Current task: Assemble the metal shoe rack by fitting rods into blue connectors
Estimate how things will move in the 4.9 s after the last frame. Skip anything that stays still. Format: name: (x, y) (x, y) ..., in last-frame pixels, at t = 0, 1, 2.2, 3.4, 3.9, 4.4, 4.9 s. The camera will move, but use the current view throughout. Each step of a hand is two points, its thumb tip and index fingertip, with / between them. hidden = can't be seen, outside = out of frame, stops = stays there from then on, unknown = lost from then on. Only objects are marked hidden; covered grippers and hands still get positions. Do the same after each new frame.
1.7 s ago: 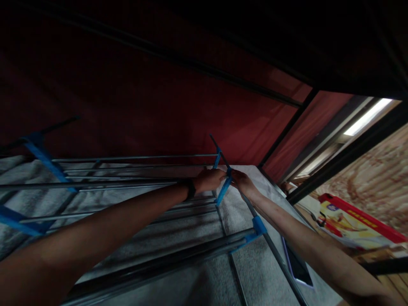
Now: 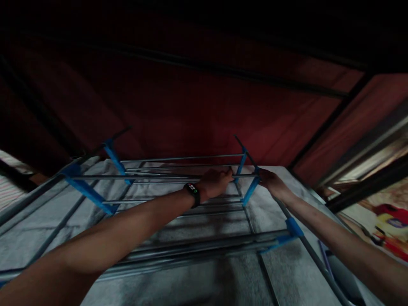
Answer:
metal shoe rack with blue connectors: (178, 225) (181, 220) (183, 221) (182, 219) (183, 218) (183, 220) (185, 221)

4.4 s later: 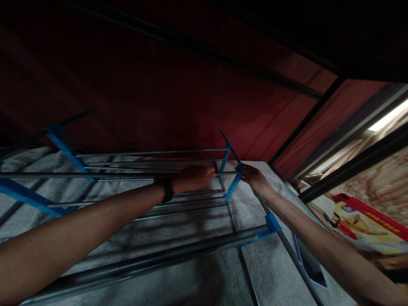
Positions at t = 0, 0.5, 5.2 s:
metal shoe rack with blue connectors: (158, 223) (160, 224) (151, 238)
thin metal shelf rod: (133, 175) (135, 175) (169, 178)
left hand: (216, 175)/(212, 178) (215, 179)/(212, 177) outside/(23, 174)
right hand: (242, 167)/(237, 168) (242, 167)/(237, 169) (103, 220)/(89, 223)

